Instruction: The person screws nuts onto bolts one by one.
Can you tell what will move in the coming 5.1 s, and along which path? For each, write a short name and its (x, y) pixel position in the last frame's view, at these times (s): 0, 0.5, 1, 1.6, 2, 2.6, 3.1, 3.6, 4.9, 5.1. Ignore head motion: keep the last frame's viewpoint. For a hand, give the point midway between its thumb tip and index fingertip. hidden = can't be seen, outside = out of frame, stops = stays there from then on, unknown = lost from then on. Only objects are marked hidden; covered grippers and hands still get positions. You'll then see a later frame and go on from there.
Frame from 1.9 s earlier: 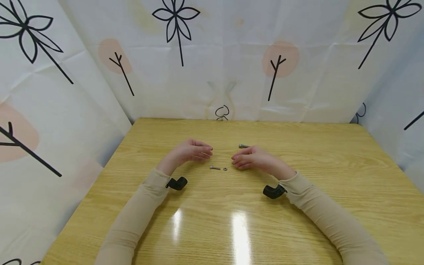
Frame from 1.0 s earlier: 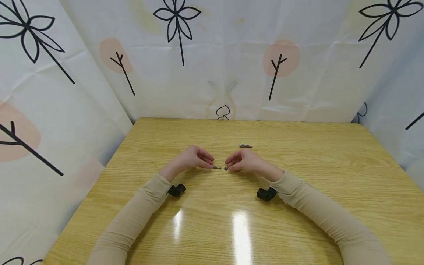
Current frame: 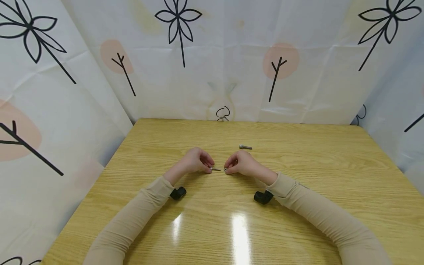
silver bolt: (215, 169) (216, 169) (216, 166) (226, 146) (236, 139) (238, 138) (238, 139) stops
small silver nut: (225, 170) (225, 170) (227, 163) (238, 142) (241, 138) (242, 137) (242, 139) stops
left hand: (212, 170) (213, 169) (213, 166) (221, 146) (231, 140) stops
right hand: (223, 171) (224, 171) (227, 163) (238, 143) (241, 138) (243, 137) (243, 138) (243, 141) stops

